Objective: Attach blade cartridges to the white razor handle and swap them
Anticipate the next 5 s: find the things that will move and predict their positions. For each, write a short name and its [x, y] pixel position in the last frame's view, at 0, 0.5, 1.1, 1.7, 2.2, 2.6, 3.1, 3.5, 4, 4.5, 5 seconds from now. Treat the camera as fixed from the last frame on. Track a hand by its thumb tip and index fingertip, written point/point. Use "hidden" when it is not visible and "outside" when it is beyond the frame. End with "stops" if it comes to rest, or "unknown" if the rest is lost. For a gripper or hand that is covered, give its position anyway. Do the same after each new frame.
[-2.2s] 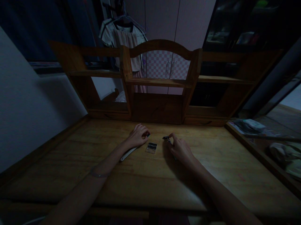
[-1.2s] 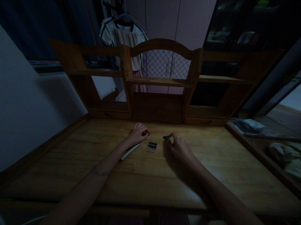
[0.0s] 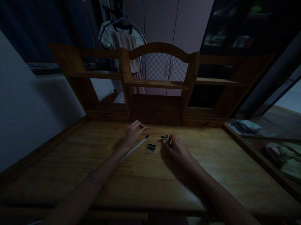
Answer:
silver and black razor handle: [168, 141] [164, 142] [164, 141] [165, 140] [164, 140] [164, 139] [165, 139] [165, 135] [172, 132] [171, 135] [170, 137]
dark razor blade cartridge: [164, 136] [158, 135] [157, 137] [158, 135] [158, 136] [158, 135] [158, 136] [156, 133] [151, 150] stops
left hand: [148, 128]/[145, 129] [158, 135]/[159, 136] [156, 135]/[159, 136] [158, 135]/[159, 135] [157, 136]/[160, 136] [154, 134]/[158, 135] [156, 136]/[160, 136] [155, 134]/[159, 134] [151, 147]/[153, 147] [151, 149]/[152, 149] [151, 150]/[151, 149]
right hand: [167, 143]/[168, 142] [164, 144]/[164, 143] [163, 143]/[162, 142] [164, 140]/[164, 142] [163, 139]/[165, 146] [164, 138]/[164, 146] [164, 137]/[168, 146] [167, 135]/[168, 144] [174, 132]/[173, 140] [173, 134]/[173, 141] [170, 136]/[171, 143]

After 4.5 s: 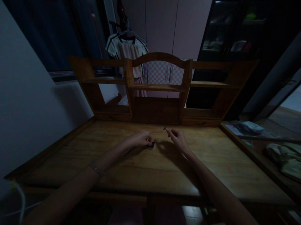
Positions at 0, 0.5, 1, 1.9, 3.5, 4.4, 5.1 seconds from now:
white toothbrush with dark bristles: hidden hidden hidden [138, 142] [146, 125] [155, 132] [154, 130]
left hand: [151, 144]/[151, 144] [150, 145]/[151, 144] [150, 145]/[151, 142] [139, 141]/[138, 141] [145, 128]/[148, 132] [154, 135]/[153, 138] [153, 134]/[151, 138]

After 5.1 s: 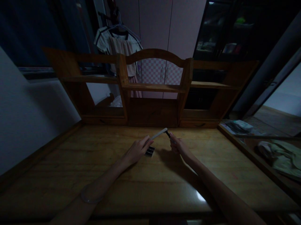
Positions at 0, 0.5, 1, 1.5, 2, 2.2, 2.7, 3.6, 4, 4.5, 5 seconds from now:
white toothbrush with dark bristles: [153, 137] [153, 138] [156, 135] [151, 132] [149, 131] [150, 132] [151, 135] [153, 138] [154, 139] [154, 139] [150, 133]
silver and black razor handle: [169, 136] [170, 137] [172, 133] [175, 129] [170, 137] [169, 138] [175, 134] [174, 137] [174, 139] [171, 139] [178, 136]
left hand: [152, 142]/[151, 145] [153, 141]/[153, 144] [153, 140]/[152, 144] [150, 137]/[149, 141] [149, 135]/[148, 139] [150, 135]/[148, 141] [152, 137]/[150, 144] [153, 140]/[149, 148] [154, 141]/[150, 149] [154, 142]/[151, 149] [150, 137]/[147, 145]
right hand: [171, 134]/[176, 144] [172, 136]/[176, 146] [173, 134]/[175, 143] [178, 132]/[178, 140] [171, 141]/[171, 141] [170, 142]/[170, 142] [174, 137]/[173, 137] [172, 139]/[172, 143] [170, 141]/[173, 145] [170, 141]/[171, 144] [174, 136]/[175, 143]

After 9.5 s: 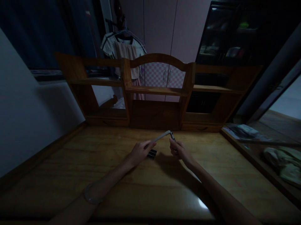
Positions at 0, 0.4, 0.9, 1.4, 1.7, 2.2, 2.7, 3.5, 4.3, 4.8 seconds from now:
white toothbrush with dark bristles: [157, 139] [157, 139] [155, 139] [154, 139] [154, 137] [151, 136] [155, 140] [156, 142] [157, 144] [157, 144]
silver and black razor handle: [173, 138] [173, 137] [172, 138] [176, 137] [172, 139] [174, 141] [173, 141] [178, 146] stops
right hand: [171, 139]/[175, 148] [172, 139]/[176, 148] [171, 141]/[174, 148] [174, 140]/[176, 147] [171, 143]/[174, 150] [171, 144]/[172, 148] [171, 145]/[171, 148] [175, 148]/[174, 152] [173, 148]/[174, 152] [172, 148]/[174, 152]

